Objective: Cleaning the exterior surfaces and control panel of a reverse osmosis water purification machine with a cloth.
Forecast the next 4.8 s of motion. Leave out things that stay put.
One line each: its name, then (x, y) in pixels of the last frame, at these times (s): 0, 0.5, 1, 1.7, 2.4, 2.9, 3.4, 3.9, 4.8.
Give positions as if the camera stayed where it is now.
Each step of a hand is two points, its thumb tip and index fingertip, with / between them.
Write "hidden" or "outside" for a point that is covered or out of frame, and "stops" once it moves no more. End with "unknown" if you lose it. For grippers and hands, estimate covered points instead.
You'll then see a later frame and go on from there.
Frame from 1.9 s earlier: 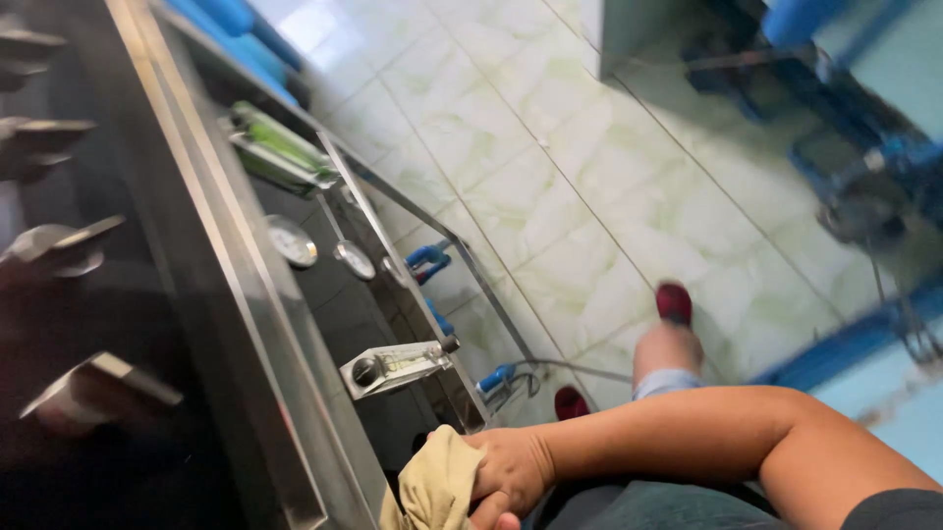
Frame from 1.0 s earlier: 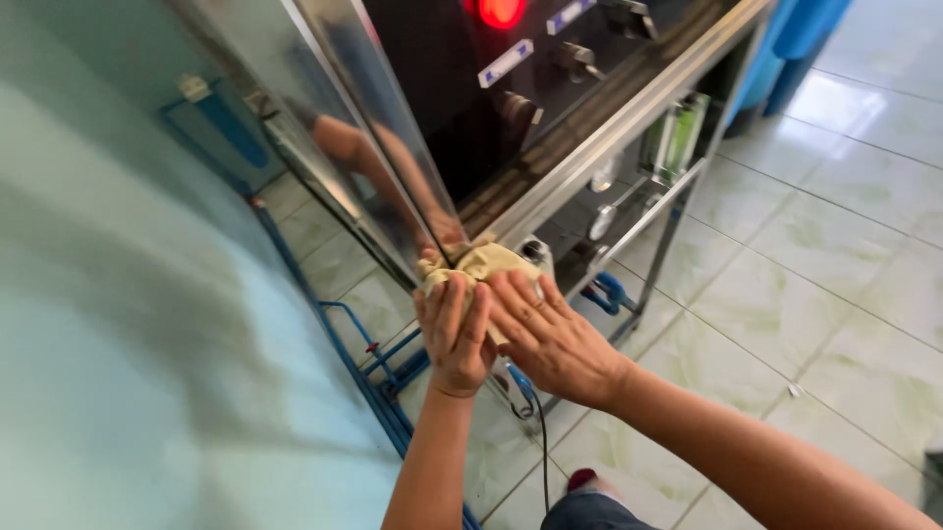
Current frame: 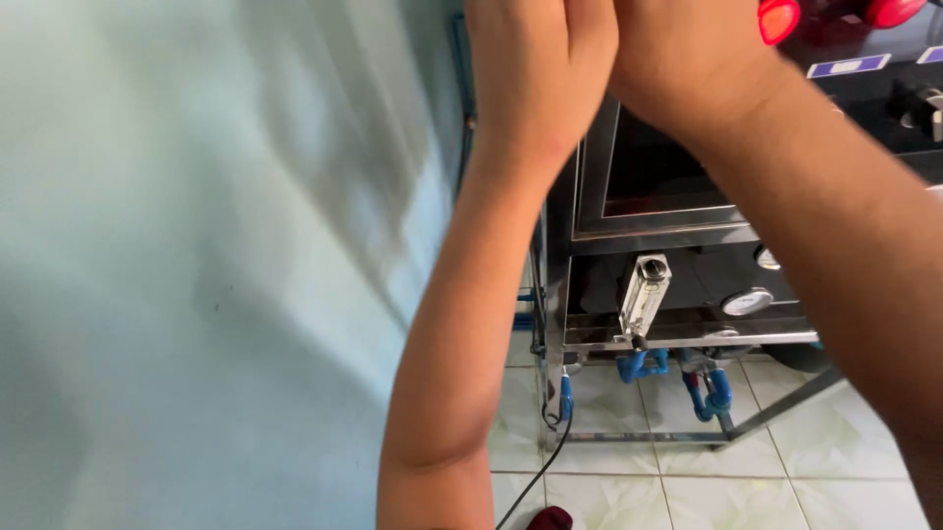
beige cleaning cloth: (595, 225) (607, 218) (584, 56) (631, 218) outside (741, 204) (703, 193) outside (822, 192)

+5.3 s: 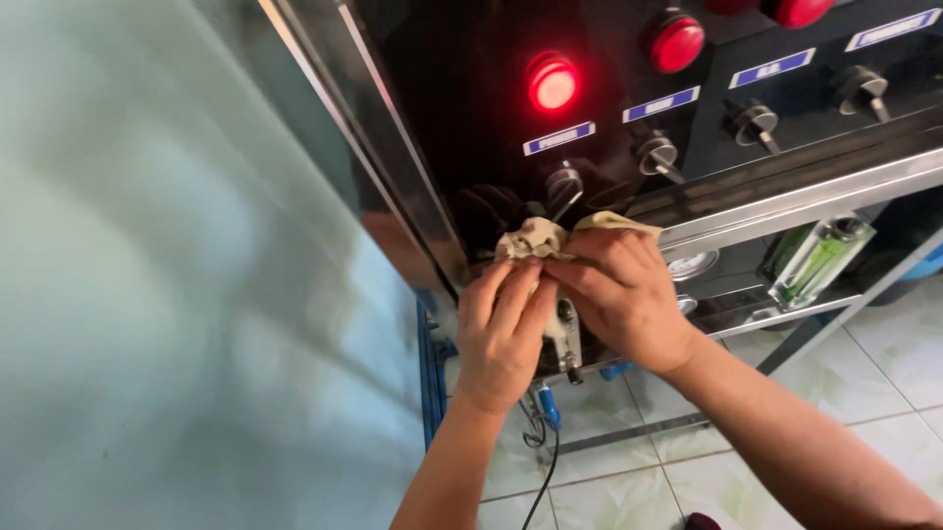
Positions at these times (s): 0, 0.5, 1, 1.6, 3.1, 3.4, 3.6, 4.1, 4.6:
beige cleaning cloth: (560, 237) (872, 148) outside (538, 237) outside outside outside outside outside
left hand: (545, 297)/(551, 277) (838, 225)/(855, 181) (896, 230)/(919, 176) (516, 333)/(510, 295) outside outside outside outside outside
right hand: (564, 282)/(550, 258) (892, 191)/(859, 160) (899, 187)/outside (509, 312)/(508, 251) outside outside outside outside outside

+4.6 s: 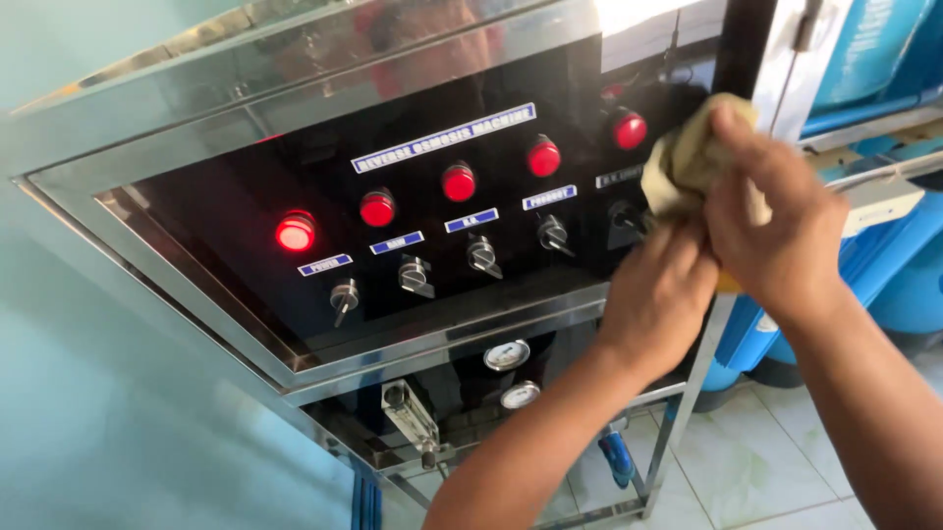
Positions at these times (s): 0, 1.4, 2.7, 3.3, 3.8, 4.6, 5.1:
beige cleaning cloth: (693, 159) (517, 99) (134, 229) (235, 355) (237, 225) (327, 265) (476, 253)
left hand: (705, 277)/(713, 253) (460, 167)/(458, 159) (182, 285)/(171, 271) (257, 424)/(251, 396) (297, 329)/(289, 294) (373, 362)/(370, 327) (519, 341)/(512, 308)
right hand: (723, 179)/(725, 124) (541, 140)/(556, 67) (161, 255)/(89, 225) (263, 375)/(229, 342) (277, 247)/(213, 205) (362, 290)/(338, 269) (537, 262)/(544, 246)

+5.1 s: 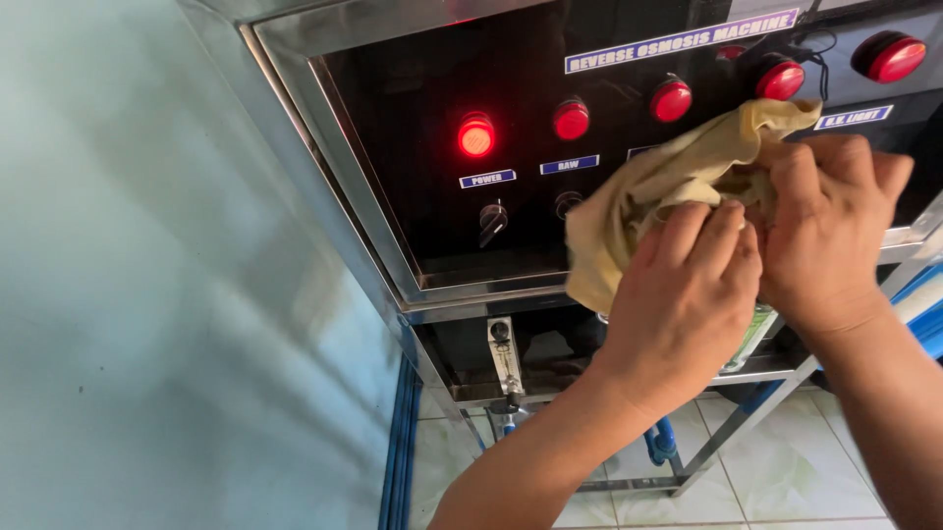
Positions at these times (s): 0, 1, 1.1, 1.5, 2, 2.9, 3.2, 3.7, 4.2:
beige cleaning cloth: (678, 177) (564, 127) (573, 134) (574, 165) (687, 160) (689, 148) (700, 114) (700, 157) (708, 181)
left hand: (731, 273)/(731, 236) (618, 235)/(648, 188) (621, 239)/(652, 194) (552, 248)/(575, 206) (671, 121)/(689, 47) (659, 125)/(666, 63) (661, 152)/(673, 112) (671, 165)/(678, 96) (690, 190)/(698, 135)
right hand: (739, 197)/(757, 178) (593, 144)/(602, 77) (608, 153)/(612, 90) (602, 188)/(607, 146) (717, 74)/(729, 41) (701, 114)/(690, 58) (727, 130)/(722, 60) (724, 146)/(709, 60) (731, 177)/(712, 116)

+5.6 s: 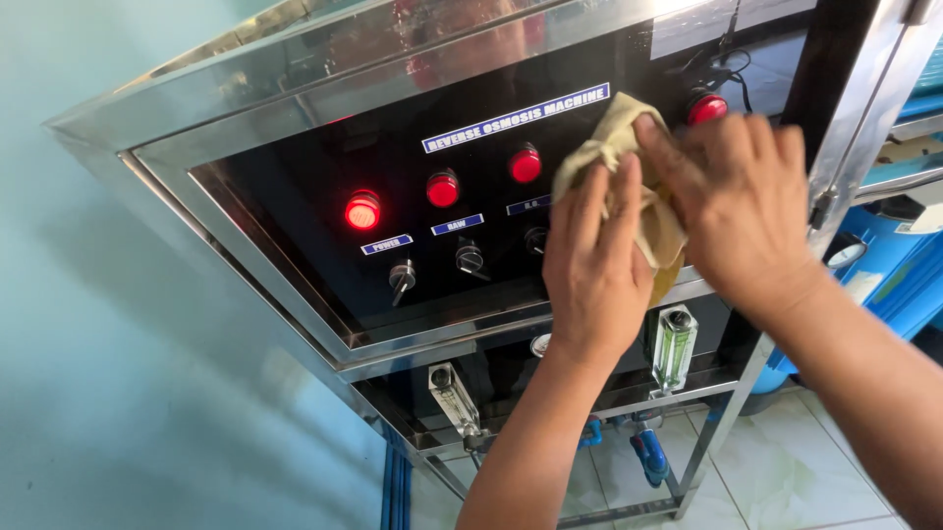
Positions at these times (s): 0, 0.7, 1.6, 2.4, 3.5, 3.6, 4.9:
beige cleaning cloth: (637, 169) (633, 199) (646, 206) (689, 186) (763, 308) (765, 314) (717, 241)
left hand: (625, 231)/(633, 161) (611, 219)/(593, 143) (637, 231)/(596, 160) (680, 234)/(673, 169) (760, 385)/(794, 342) (768, 385)/(795, 345) (704, 281)/(662, 212)
right hand: (661, 182)/(636, 129) (657, 202)/(639, 142) (668, 200)/(634, 141) (702, 210)/(708, 122) (742, 313)/(777, 249) (765, 315)/(789, 255) (763, 244)/(720, 196)

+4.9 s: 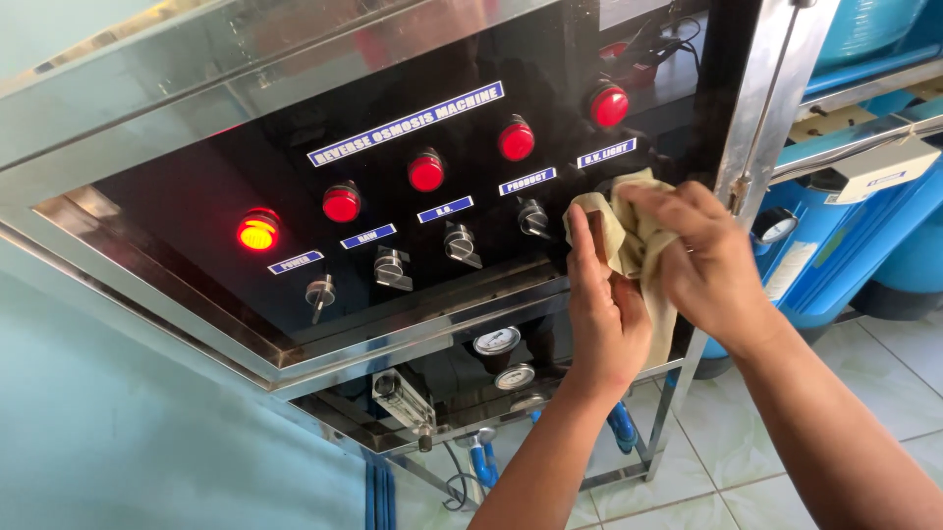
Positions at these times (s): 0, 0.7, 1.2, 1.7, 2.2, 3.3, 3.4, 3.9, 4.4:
beige cleaning cloth: (629, 236) (629, 229) (621, 234) (593, 310) (556, 272) (542, 262) (532, 260) (614, 355) (537, 346)
left hand: (621, 276)/(573, 209) (625, 277)/(583, 211) (621, 275)/(580, 211) (566, 344)/(515, 293) (522, 302)/(483, 242) (522, 301)/(484, 240) (519, 305)/(483, 241) (546, 355)/(509, 303) (472, 380)/(425, 331)
right hand: (674, 236)/(628, 189) (666, 253)/(634, 201) (635, 263)/(624, 214) (623, 304)/(604, 253) (595, 276)/(565, 227) (565, 263)/(543, 216) (531, 268)/(526, 218) (660, 309)/(663, 314) (582, 325)/(569, 305)

